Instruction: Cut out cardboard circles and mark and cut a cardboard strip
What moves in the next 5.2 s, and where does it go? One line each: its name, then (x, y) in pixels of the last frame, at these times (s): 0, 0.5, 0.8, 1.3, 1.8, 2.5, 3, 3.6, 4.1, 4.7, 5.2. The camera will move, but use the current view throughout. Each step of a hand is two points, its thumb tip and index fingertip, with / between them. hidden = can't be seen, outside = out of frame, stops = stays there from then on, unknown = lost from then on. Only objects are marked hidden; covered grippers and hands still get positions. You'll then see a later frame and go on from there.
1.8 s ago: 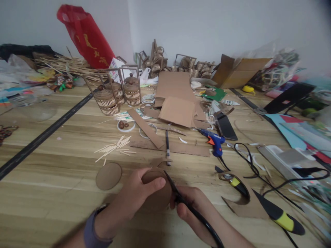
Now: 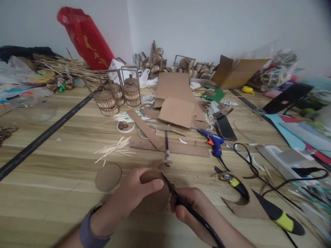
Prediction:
left hand: (164, 182)/(164, 177) (166, 184)/(167, 182) (165, 185)/(168, 178) (166, 184)/(166, 177) (163, 175)/(160, 169) (165, 180)/(163, 175) (166, 182)/(165, 177) (165, 181)/(165, 178) (165, 182)/(163, 177) (164, 181)/(164, 179) (165, 184)/(165, 182)
right hand: (176, 211)/(176, 217) (175, 211)/(173, 215) (175, 210)/(174, 216) (175, 211)/(175, 216) (172, 210)/(171, 212) (179, 214)/(174, 212) (176, 214)/(174, 214) (179, 213)/(174, 216) (178, 212)/(174, 216) (180, 217)/(171, 214) (179, 213)/(173, 218)

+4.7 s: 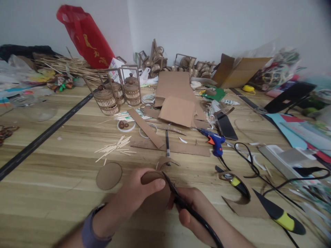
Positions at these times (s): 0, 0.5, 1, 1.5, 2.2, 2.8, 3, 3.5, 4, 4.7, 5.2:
left hand: (165, 180)/(165, 178) (166, 183)/(166, 181) (166, 185)/(164, 179) (166, 185)/(165, 179) (168, 188)/(168, 185) (169, 188)/(171, 182) (169, 189)/(171, 185) (168, 184)/(165, 177) (167, 177)/(164, 173) (167, 181)/(166, 178) (167, 182)/(166, 178)
right hand: (181, 216)/(172, 213) (180, 212)/(174, 216) (179, 212)/(176, 218) (180, 215)/(177, 218) (178, 215)/(177, 218) (179, 212)/(178, 214) (178, 213)/(177, 216) (177, 210)/(176, 212) (177, 213)/(171, 209) (181, 215)/(175, 214) unknown

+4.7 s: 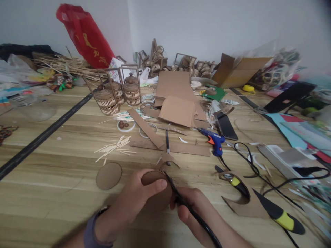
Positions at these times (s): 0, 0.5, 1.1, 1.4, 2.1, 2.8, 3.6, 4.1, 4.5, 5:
round cardboard disc: (157, 191) (156, 191) (155, 191) (156, 191) (156, 192) (156, 194) (156, 197) (157, 199) (156, 200) (155, 201)
black scissors: (186, 205) (186, 205) (185, 206) (185, 206) (185, 206) (185, 207) (184, 209) (185, 212) stops
left hand: (167, 181)/(166, 178) (167, 182)/(166, 178) (166, 184)/(164, 178) (167, 184)/(165, 181) (167, 186)/(165, 180) (169, 190)/(168, 187) (170, 196)/(166, 192) (172, 201)/(168, 200) (171, 203)/(169, 202) (169, 203)/(168, 200)

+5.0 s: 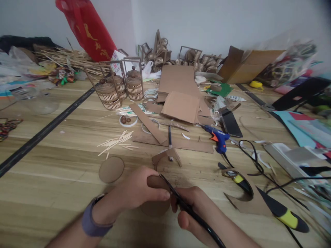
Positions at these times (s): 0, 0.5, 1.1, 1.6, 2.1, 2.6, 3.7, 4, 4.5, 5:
round cardboard disc: (157, 195) (156, 196) (164, 189) (167, 184) (168, 184) (170, 193) (111, 162) (110, 170) (110, 168) (131, 159)
black scissors: (186, 207) (186, 208) (194, 195) (197, 197) (198, 196) (202, 199) (192, 191) (191, 187) (182, 187) (181, 194)
left hand: (172, 198)/(170, 195) (169, 199)/(166, 195) (174, 186)/(170, 183) (177, 187)/(171, 181) (179, 194)/(177, 189) (178, 203)/(180, 197) (114, 152)/(110, 146) (115, 173)/(109, 169) (112, 176)/(111, 171) (128, 170)/(132, 167)
right hand: (180, 220)/(178, 217) (174, 223)/(179, 218) (172, 185)/(177, 195) (177, 192)/(177, 193) (179, 190)/(174, 186) (181, 190)/(176, 182) (178, 182)/(180, 176) (179, 177)/(181, 174) (176, 182)/(177, 171) (179, 202)/(171, 184)

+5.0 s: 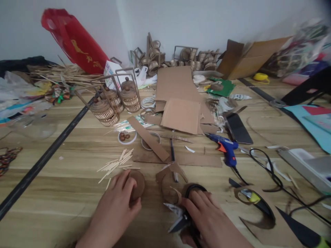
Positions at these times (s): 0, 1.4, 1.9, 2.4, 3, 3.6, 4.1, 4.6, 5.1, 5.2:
round cardboard disc: (132, 186) (117, 182) (113, 185) stops
black scissors: (190, 220) hidden hidden (201, 197) (200, 196) (206, 203) stops
short cardboard strip: (148, 138) (148, 138) (148, 138) (150, 141) (163, 138) (178, 163) (177, 169) (175, 171) (166, 146) (166, 144)
left hand: (131, 196)/(134, 192) (117, 191)/(119, 185) (138, 149)/(146, 145) (141, 136)/(147, 135) (171, 145)/(172, 137) (165, 169)/(170, 161) (165, 177)/(171, 166) (165, 178)/(171, 168) (160, 152)/(165, 147) (162, 149)/(166, 144)

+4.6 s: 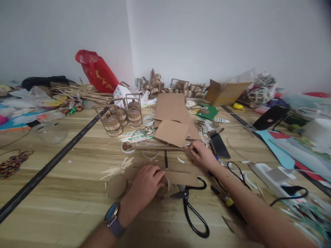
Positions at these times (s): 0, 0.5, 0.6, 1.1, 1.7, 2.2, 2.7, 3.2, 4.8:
ring-shaped cardboard offcut: (164, 186) (164, 186) (164, 186) (164, 186) (164, 186) (161, 187) (218, 200) (207, 199) hidden
cardboard scrap with curved cutout: (233, 194) (233, 194) (233, 194) (233, 194) (233, 194) (238, 199) (243, 203) (219, 201) hidden
short cardboard strip: (168, 177) (161, 156) (161, 155) (162, 154) (158, 153) (149, 157) (154, 174) (160, 187) (167, 209)
long narrow cardboard strip: (161, 145) hidden hidden hidden hidden (159, 152) stops
left hand: (159, 183)/(165, 174) (156, 160)/(161, 157) (158, 159)/(162, 155) (158, 157)/(162, 153) (157, 159)/(159, 156) (140, 165)/(141, 160) (143, 187)/(143, 180) (146, 200)/(149, 192) (155, 229)/(152, 214)
right hand: (189, 149)/(188, 150) (191, 160)/(189, 159) (193, 160)/(191, 160) (197, 170)/(195, 169) (177, 169)/(174, 170) (167, 178)/(164, 173) (223, 188)/(223, 187) (220, 192)/(217, 190) unknown

